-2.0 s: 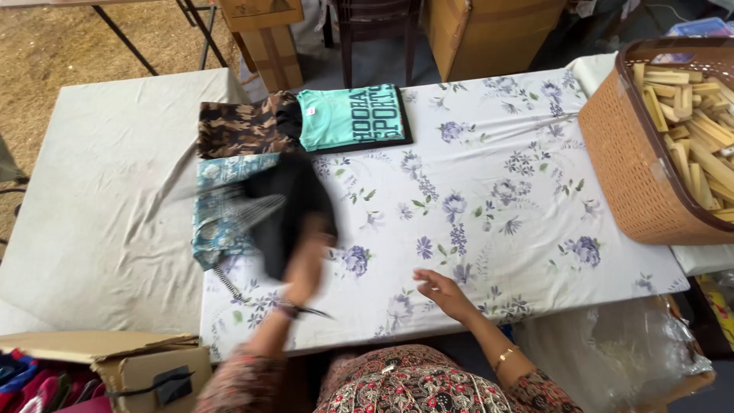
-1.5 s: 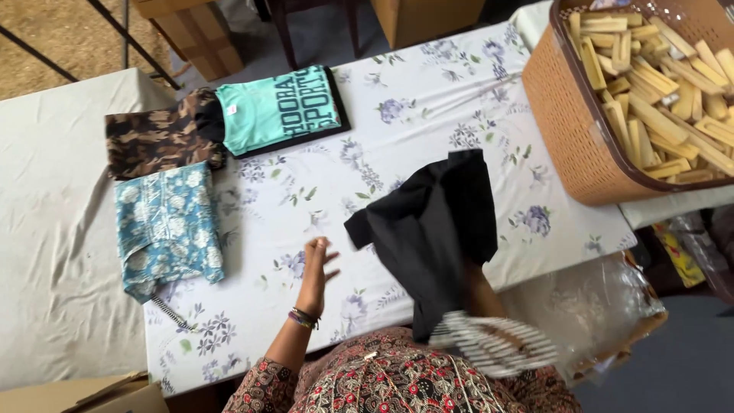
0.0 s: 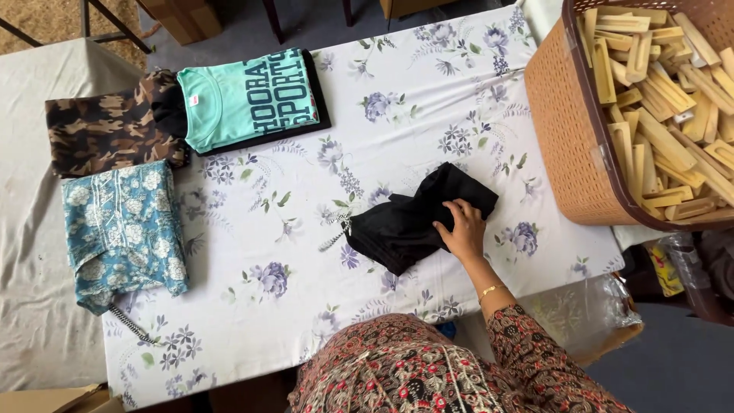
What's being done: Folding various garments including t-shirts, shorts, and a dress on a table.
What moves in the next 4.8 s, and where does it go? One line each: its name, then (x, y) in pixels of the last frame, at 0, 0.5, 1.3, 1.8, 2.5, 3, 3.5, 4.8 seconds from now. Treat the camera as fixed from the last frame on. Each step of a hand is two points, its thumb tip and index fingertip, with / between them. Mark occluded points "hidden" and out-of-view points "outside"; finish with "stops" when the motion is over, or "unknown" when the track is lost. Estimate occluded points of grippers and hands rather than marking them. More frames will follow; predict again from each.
black drawstring pants: (419, 223) (413, 226) (409, 210) (375, 245) (376, 240) (357, 186) (347, 237) (339, 232)
right hand: (436, 224)/(445, 204) (444, 212)/(451, 203) (545, 171)/(539, 177) (471, 202)/(484, 201) (485, 192)/(482, 184) (491, 196)/(485, 188) (448, 217)/(464, 209) (445, 201)/(459, 183)

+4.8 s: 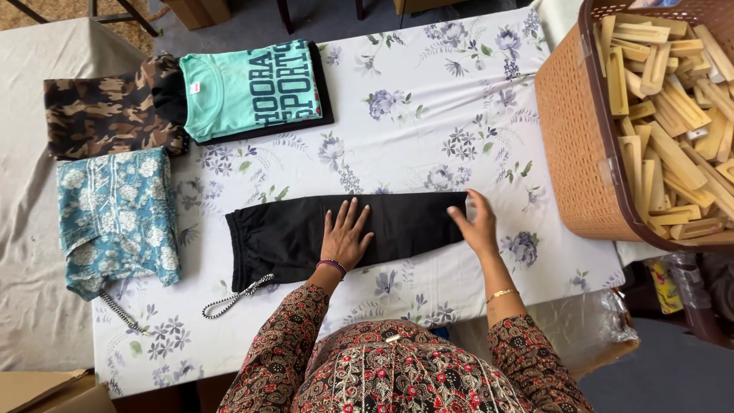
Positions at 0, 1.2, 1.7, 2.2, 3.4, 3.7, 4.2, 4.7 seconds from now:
black drawstring pants: (344, 232) (349, 234) (352, 230) (344, 228) (304, 241) (315, 241) (314, 242) (285, 255)
left hand: (372, 234)/(368, 205) (356, 233)/(363, 206) (367, 235)/(375, 208) (393, 235)/(386, 203) (348, 257)/(345, 236) (309, 242)/(294, 239) (327, 268)/(322, 237) (323, 295)/(316, 305)
right hand: (455, 207)/(470, 189) (457, 197)/(462, 188) (393, 279)/(393, 267) (449, 210)/(468, 199) (359, 257)/(356, 229) (371, 251)/(379, 219) (367, 241)/(371, 212) (306, 263)/(310, 230)

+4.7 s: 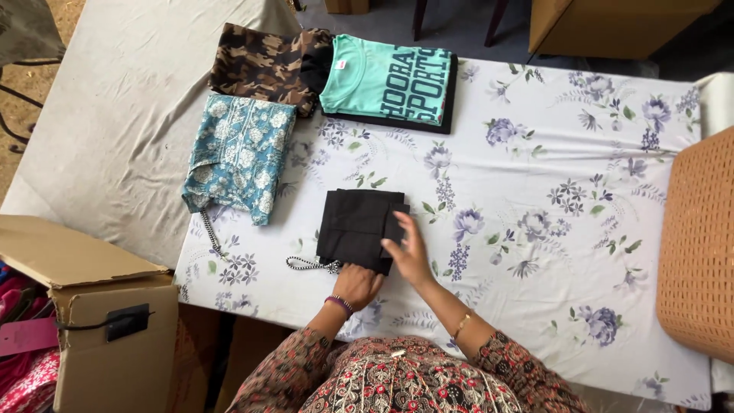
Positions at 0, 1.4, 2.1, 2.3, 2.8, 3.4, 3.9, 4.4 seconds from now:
black drawstring pants: (361, 228) (318, 236) (241, 240) (213, 242) (202, 246) stops
navy t-shirt with blue print: hidden hidden hidden hidden hidden outside (154, 295) (427, 285)
left hand: (379, 279)/(368, 285) (291, 234)/(303, 226) (211, 234)/(193, 220) (183, 228)/(154, 206) outside outside (271, 318)/(277, 317) (397, 364)/(419, 329)
right hand: (384, 240)/(397, 213) (336, 247)/(348, 220) (357, 267)/(358, 245) (362, 269)/(363, 247) (371, 271)/(372, 251) (371, 288)/(372, 269) (313, 305)/(315, 270) (448, 257)/(461, 253)

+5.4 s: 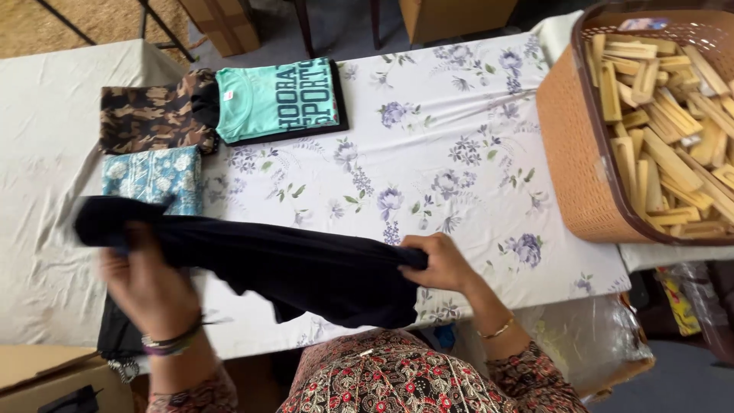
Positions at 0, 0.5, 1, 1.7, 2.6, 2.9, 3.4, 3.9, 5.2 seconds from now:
navy t-shirt with blue print: (275, 264) (305, 294) (339, 241) (351, 217) (339, 220) (339, 237) (347, 271) (351, 271) (347, 253)
left hand: (134, 224)/(147, 224) (109, 310)/(121, 303) (214, 173)/(214, 172) (261, 146)/(250, 129) (247, 290)/(238, 290) (220, 304)/(215, 307) (225, 355)/(220, 353) (258, 308)/(246, 288) (219, 227)/(221, 219)
right hand: (399, 274)/(397, 258) (480, 264)/(471, 255) (417, 182)/(417, 174) (426, 158)/(431, 130) (444, 252)/(455, 248) (462, 276)/(472, 266) (467, 309)/(472, 297) (405, 292)/(409, 270) (448, 190)/(444, 181)

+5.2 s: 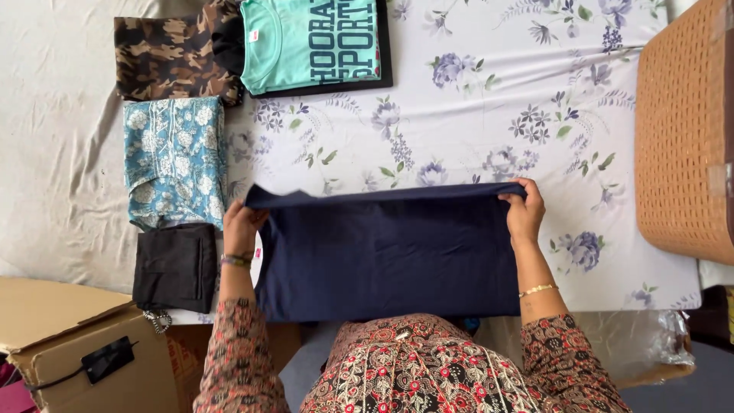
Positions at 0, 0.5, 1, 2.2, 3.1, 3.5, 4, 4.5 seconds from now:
navy t-shirt with blue print: (388, 252) (389, 269) (392, 271) (386, 240) (383, 239) (386, 236) (369, 255) (371, 266)
left hand: (251, 209)/(254, 200) (272, 239)/(265, 240) (265, 231)/(256, 218) (264, 184)/(254, 170) (340, 205)/(327, 179) (270, 300)/(241, 301) (293, 322)/(297, 314) (346, 323)/(357, 307)
right hand: (512, 192)/(509, 181) (510, 248)/(510, 245) (520, 240)/(532, 224) (500, 180)/(505, 172) (504, 184)/(517, 178) (497, 279)/(519, 277) (526, 285)/(526, 281) (513, 281)/(509, 277)

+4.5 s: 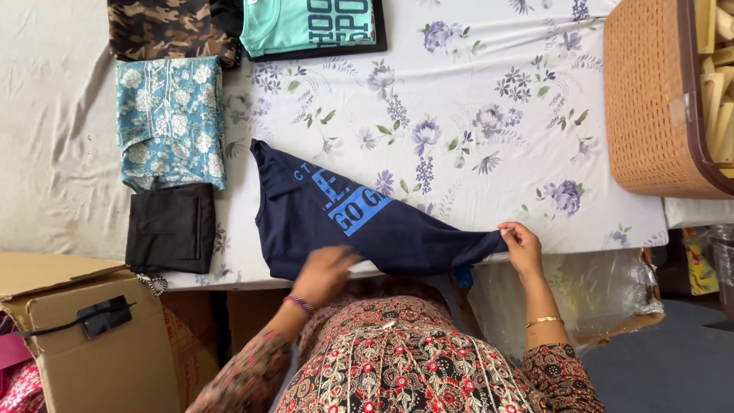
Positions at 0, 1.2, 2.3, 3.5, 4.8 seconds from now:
navy t-shirt with blue print: (365, 227) (398, 217) (383, 195) (382, 191) (375, 194)
left hand: (345, 271)/(356, 255) (445, 159)/(447, 154) (274, 141)/(270, 120) (344, 150)/(325, 125) (283, 277)/(287, 267)
right hand: (502, 230)/(498, 228) (505, 202)/(519, 188) (470, 139)/(473, 134) (467, 144)/(483, 119) (495, 220)/(492, 214)

